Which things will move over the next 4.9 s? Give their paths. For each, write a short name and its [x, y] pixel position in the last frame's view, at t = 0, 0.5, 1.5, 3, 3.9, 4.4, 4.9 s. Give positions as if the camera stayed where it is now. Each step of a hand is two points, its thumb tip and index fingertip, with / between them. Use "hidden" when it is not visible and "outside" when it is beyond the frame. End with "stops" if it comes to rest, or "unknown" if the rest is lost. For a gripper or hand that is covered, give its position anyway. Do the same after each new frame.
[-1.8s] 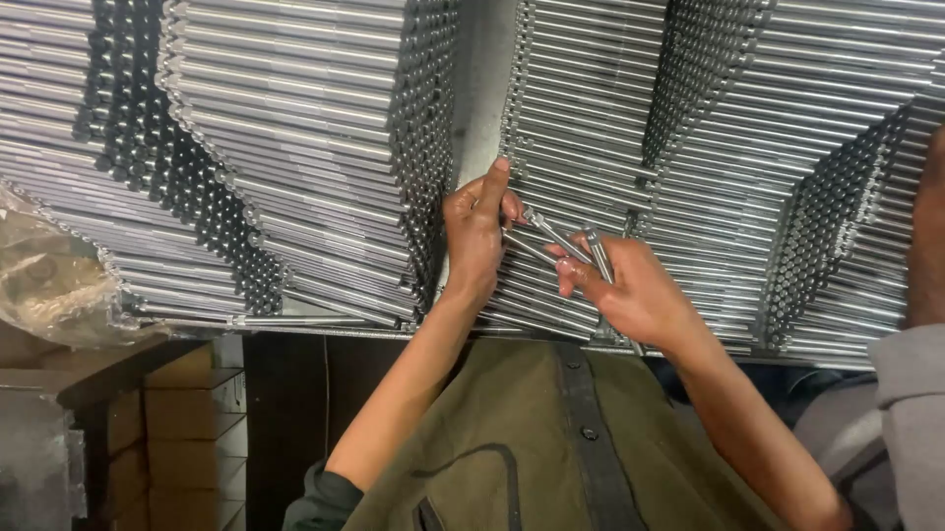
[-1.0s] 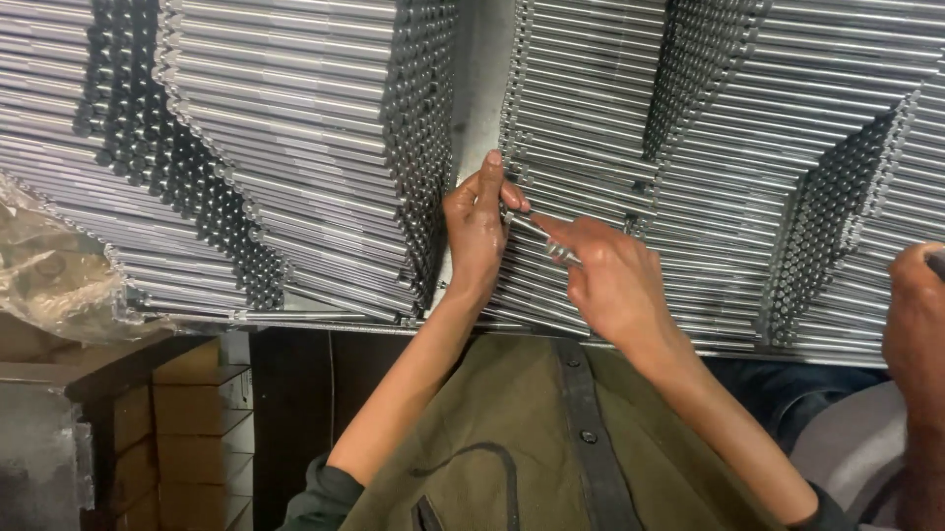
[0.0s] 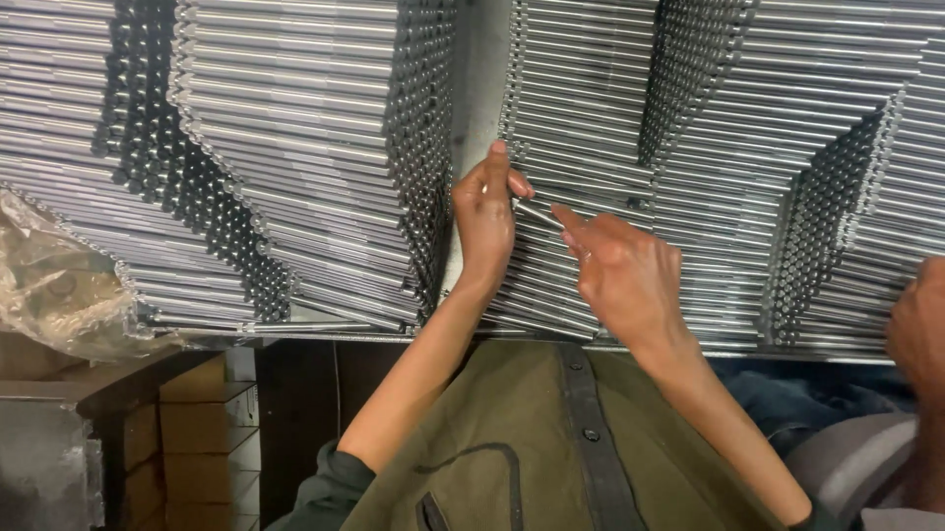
small metal ring gauge: [486, 190] [483, 182] [511, 67] [517, 144] [512, 210] [491, 171] [499, 129]
bunch of shiny steel rods: [549, 220] [573, 191] [587, 54] hidden hidden hidden hidden
bunch of shiny steel rods: hidden hidden hidden hidden outside [622, 123] [593, 142]
left hand: [495, 144]/[525, 194] [493, 139]/[516, 171] [531, 61]/[505, 0] [562, 126]/[563, 99] [516, 182]/[532, 165] [464, 127]/[503, 151] [485, 67]/[516, 117]
right hand: [576, 232]/[554, 220] [568, 222]/[576, 172] [555, 93]/[549, 31] outside outside [565, 144]/[585, 109] [577, 166]/[591, 175]

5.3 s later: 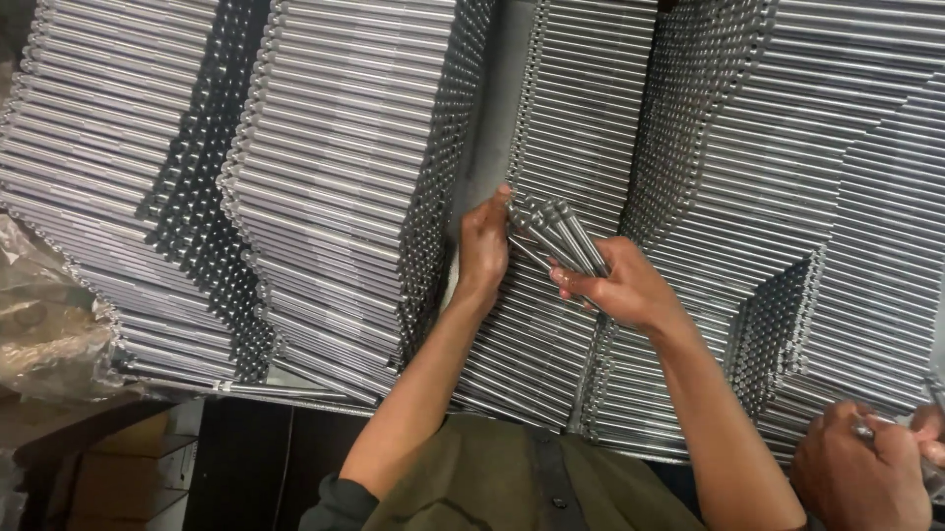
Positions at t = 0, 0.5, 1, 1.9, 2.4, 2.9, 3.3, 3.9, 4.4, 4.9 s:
small metal ring gauge: [492, 237] [489, 238] [486, 239] [502, 217] [495, 231] [495, 230] [509, 241] [497, 271] [481, 258] [475, 270]
bunch of shiny steel rods: [567, 248] [564, 256] [566, 255] [571, 241] [562, 263] [551, 261] [568, 272] [579, 300] [558, 279] [539, 317]
left hand: [503, 196]/[519, 230] [494, 178]/[508, 222] [452, 198]/[497, 236] [483, 180]/[513, 209] [483, 187]/[503, 226] [476, 186]/[507, 228] [505, 190]/[525, 236] [486, 220]/[509, 266] [475, 226]/[505, 256] [501, 233]/[512, 278]
right hand: [552, 278]/[557, 287] [549, 283]/[553, 288] [554, 295]/[554, 295] [575, 262]/[581, 258] [549, 276]/[566, 293] [554, 282]/[552, 289] [563, 292]/[551, 304] [557, 318]/[560, 327] [598, 302]/[573, 266] [546, 340]/[537, 319]

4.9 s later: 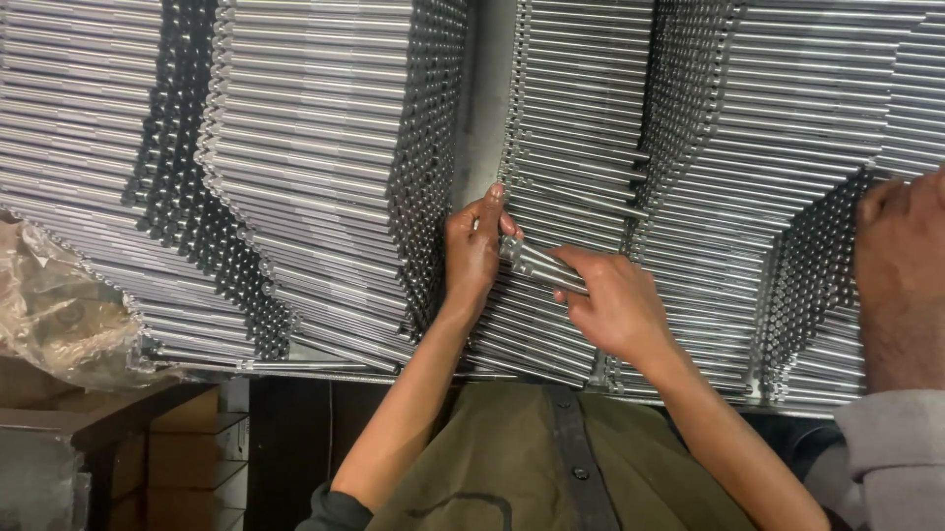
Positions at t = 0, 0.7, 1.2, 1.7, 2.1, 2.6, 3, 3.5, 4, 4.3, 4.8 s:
small metal ring gauge: [477, 224] [482, 213] [480, 219] [480, 228] [482, 231] [476, 221] [482, 221] [473, 210] [497, 136] stops
bunch of shiny steel rods: [551, 268] [570, 239] [564, 230] [539, 266] [532, 272] [555, 237] [536, 245] [554, 208] [580, 151] [574, 132] hidden
left hand: [501, 182]/[517, 229] [487, 172]/[521, 194] [487, 179]/[518, 207] [495, 187]/[515, 232] [499, 192]/[517, 237] [480, 182]/[513, 205] [496, 184]/[520, 223] [482, 169]/[510, 200] [520, 125]/[514, 125] [509, 111]/[511, 121] [528, 108]/[507, 118]
right hand: [560, 291]/[549, 271] [571, 259]/[575, 271] [596, 244]/[575, 226] [567, 284]/[540, 255] [561, 294]/[536, 260] [569, 252]/[569, 216] [550, 256]/[525, 243] [546, 232]/[538, 203] [608, 168]/[626, 126] [608, 170]/[622, 115] [594, 174]/[629, 119]

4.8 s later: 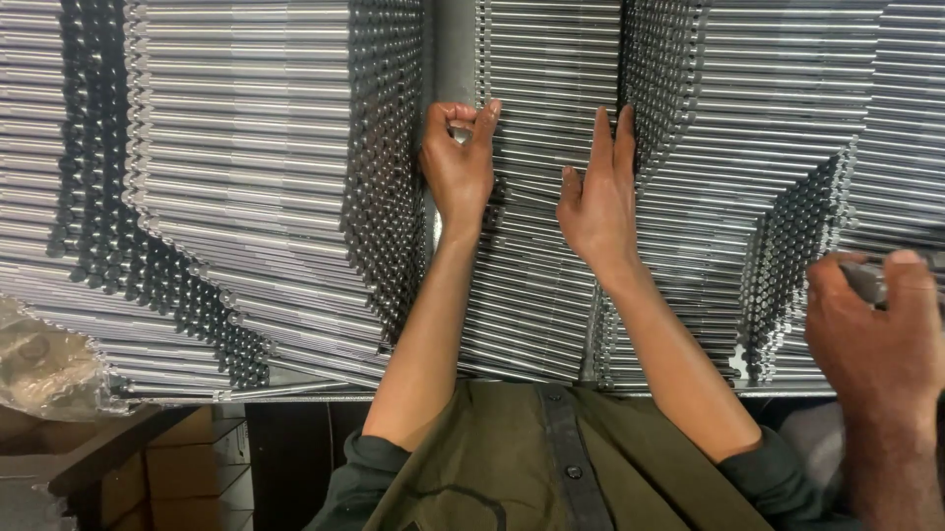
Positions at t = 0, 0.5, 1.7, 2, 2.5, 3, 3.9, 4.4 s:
small metal ring gauge: [461, 134] [470, 142] [462, 186] [463, 159] [469, 175] [467, 184] [498, 270] [484, 277]
bunch of shiny steel rods: hidden hidden hidden hidden hidden hidden [739, 60] [725, 79]
left hand: [495, 105]/[473, 116] [485, 138]/[451, 81] [492, 180]/[461, 122] [491, 149]/[459, 93] [494, 163]/[464, 109] [485, 166]/[485, 138] [505, 233]/[511, 242] [498, 249]/[506, 250]
right hand: [571, 169]/[604, 110] [579, 171]/[625, 110] [541, 238]/[541, 196] [546, 205]/[595, 139] [551, 204]/[630, 124] [661, 143]/[695, 74] [608, 127]/outside [662, 97]/[665, 40]

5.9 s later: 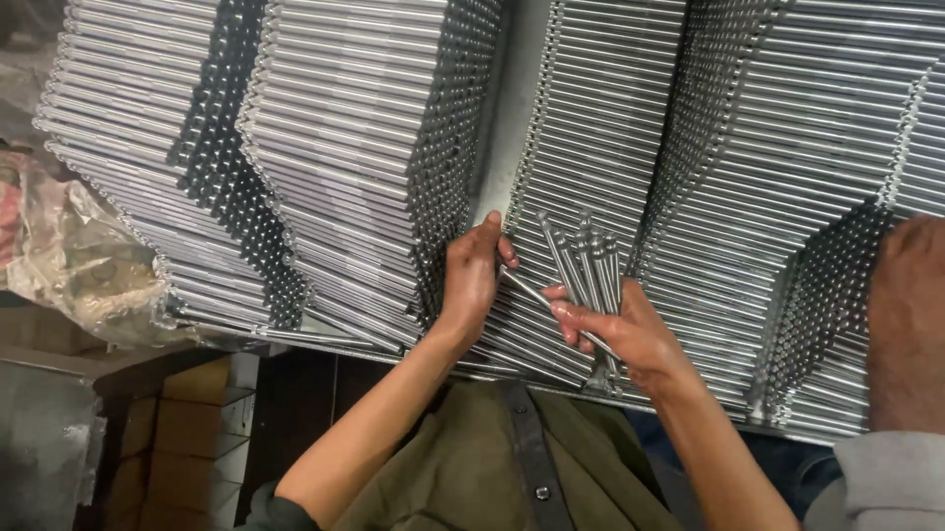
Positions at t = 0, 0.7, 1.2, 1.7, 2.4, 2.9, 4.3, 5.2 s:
small metal ring gauge: [499, 263] [501, 246] [502, 262] [476, 246] [483, 257] hidden [515, 245] [498, 235]
bunch of shiny steel rods: [585, 280] [566, 284] [576, 309] [580, 274] [572, 280] [563, 300] [576, 275] [588, 286]
left hand: [494, 214]/[511, 256] [489, 194]/[514, 234] [522, 207]/[517, 263] [481, 215]/[503, 244] [494, 223]/[519, 246] [530, 229]/[538, 276] [497, 194]/[526, 231] [515, 202]/[530, 222]
right hand: [552, 318]/[551, 314] [593, 309]/[563, 277] [539, 341]/[543, 349] [621, 294]/[601, 258] [608, 314]/[584, 255] [551, 329]/[549, 316] [625, 296]/[579, 260] [613, 308]/[584, 275]

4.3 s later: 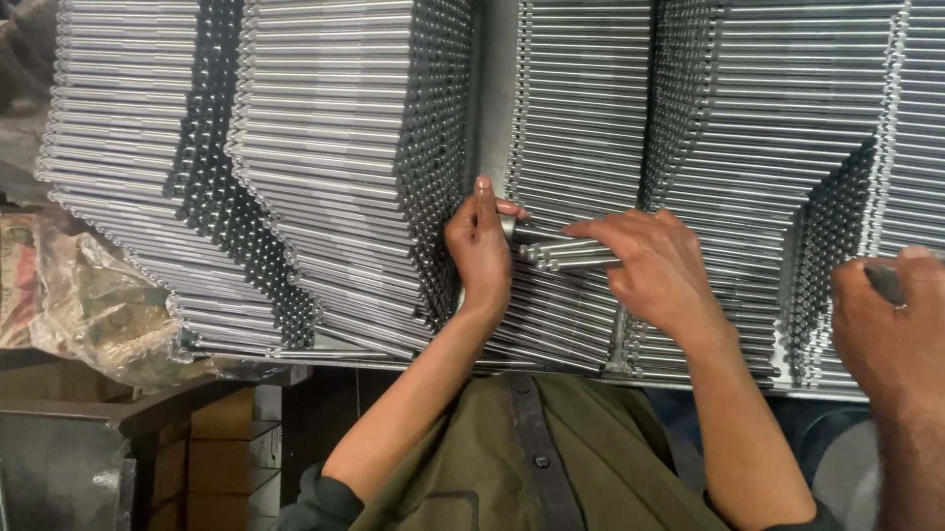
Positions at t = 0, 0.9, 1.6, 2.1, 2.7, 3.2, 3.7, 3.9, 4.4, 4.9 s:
small metal ring gauge: [506, 229] [489, 222] [510, 260] [505, 266] [513, 275] [500, 265] [488, 255] [500, 268] [474, 261] [496, 274]
bunch of shiny steel rods: [573, 252] [586, 261] [579, 285] [549, 292] [555, 295] [577, 309] [561, 309] [564, 310] [569, 262] [579, 277]
left hand: [481, 180]/[516, 213] [501, 186]/[519, 205] [512, 210]/[527, 259] [497, 215]/[521, 262] [514, 223]/[539, 275] [463, 211]/[501, 262] [498, 214]/[525, 253] [526, 231]/[537, 278] [478, 225]/[506, 248] [513, 239]/[533, 283]
right hand: [625, 266]/[573, 236] [615, 280]/[581, 251] [571, 299]/[561, 307] [558, 307]/[548, 303] [580, 312]/[565, 294] [609, 327]/[585, 299] [558, 328]/[539, 294] [563, 326]/[553, 342] [570, 284]/[553, 273] [549, 312]/[534, 304]

